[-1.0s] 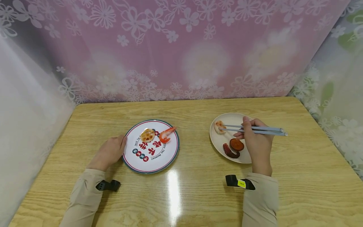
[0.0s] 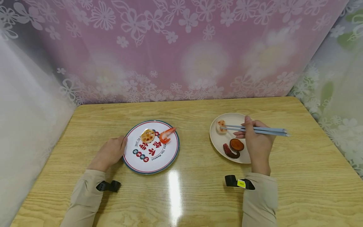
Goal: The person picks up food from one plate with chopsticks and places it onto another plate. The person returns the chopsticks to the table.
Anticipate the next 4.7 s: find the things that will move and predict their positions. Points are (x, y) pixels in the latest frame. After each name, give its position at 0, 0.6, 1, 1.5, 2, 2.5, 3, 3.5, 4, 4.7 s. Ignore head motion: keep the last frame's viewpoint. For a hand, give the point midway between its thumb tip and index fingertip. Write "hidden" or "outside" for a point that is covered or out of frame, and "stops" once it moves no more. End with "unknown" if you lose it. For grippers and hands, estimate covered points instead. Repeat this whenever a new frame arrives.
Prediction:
pair of light blue chopsticks: (255, 129) (255, 129) (251, 129) (248, 128) (249, 128) (238, 128) (220, 130) (200, 135) (168, 152) (152, 160)
pale lotus root slice: (221, 127) (221, 127) (217, 126) (216, 126) (215, 124) (204, 124) (189, 127) (173, 132) (148, 148) (137, 155)
right hand: (248, 120) (246, 120) (242, 119) (239, 120) (239, 119) (227, 119) (209, 124) (190, 130) (160, 151) (147, 160)

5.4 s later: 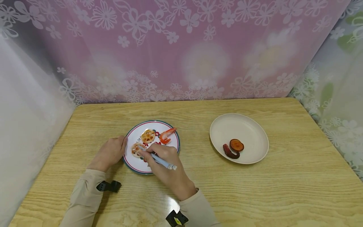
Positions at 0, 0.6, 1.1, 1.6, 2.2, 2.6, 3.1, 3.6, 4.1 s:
pair of light blue chopsticks: (155, 158) (159, 156) (179, 146) (199, 141) (204, 140) (208, 139) (212, 139) (221, 138) (238, 138)
right hand: (147, 157) (151, 154) (169, 142) (188, 135) (194, 133) (197, 132) (202, 132) (212, 130) (230, 130)

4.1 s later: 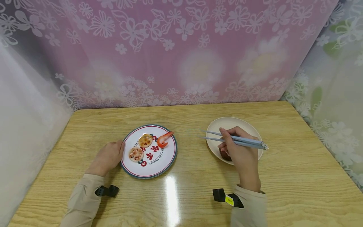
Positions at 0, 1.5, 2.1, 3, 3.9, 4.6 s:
pair of light blue chopsticks: (233, 139) (264, 148) (261, 146) (277, 149) (271, 145) (259, 141)
round brown mushroom: (232, 147) (232, 147) (240, 146) (238, 146) (230, 142) (221, 140)
right hand: (225, 132) (250, 141) (251, 138) (270, 138) (262, 134) (251, 131)

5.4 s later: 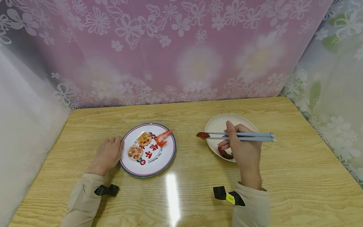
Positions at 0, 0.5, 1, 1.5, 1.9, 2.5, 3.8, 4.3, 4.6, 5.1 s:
pair of light blue chopsticks: (239, 136) (228, 136) (219, 137) (207, 139) (193, 142) (179, 148) (180, 147) (184, 145) (199, 140) (217, 138)
round brown mushroom: (203, 136) (194, 136) (189, 137) (177, 138) (164, 140) (155, 147) stops
right hand: (229, 128) (218, 129) (211, 131) (198, 133) (184, 137) (172, 144) (174, 144) (179, 142) (192, 137) (211, 133)

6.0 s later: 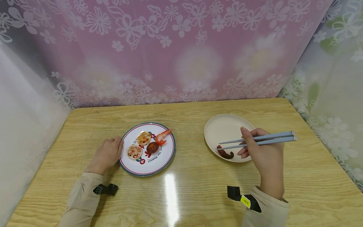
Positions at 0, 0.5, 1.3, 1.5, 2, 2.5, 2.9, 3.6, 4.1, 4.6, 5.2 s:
pair of light blue chopsticks: (255, 141) (258, 143) (257, 143) (257, 143) (258, 141) (258, 139) (252, 139) (242, 138) (208, 142) (204, 142) (198, 143)
dark red octopus tentacle: (224, 154) (224, 154) (226, 154) (226, 153) (225, 148) (223, 145) (218, 145) (210, 143) (184, 147) (182, 147) (176, 149)
right hand: (245, 133) (247, 137) (249, 135) (249, 134) (249, 132) (248, 130) (243, 130) (232, 130) (199, 136) (194, 138) (190, 142)

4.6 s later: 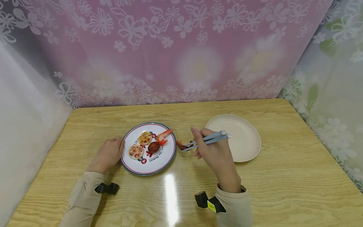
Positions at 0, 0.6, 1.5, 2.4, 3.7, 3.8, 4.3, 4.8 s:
pair of light blue chopsticks: (205, 142) (199, 143) (171, 156) (167, 157) (199, 174) (198, 173) (194, 167) (199, 165)
dark red octopus tentacle: (183, 147) (177, 148) (152, 159) (152, 160) (156, 154) stops
right hand: (195, 137) (191, 141) (163, 158) (160, 160) (199, 166) (198, 165) (198, 161) (201, 158)

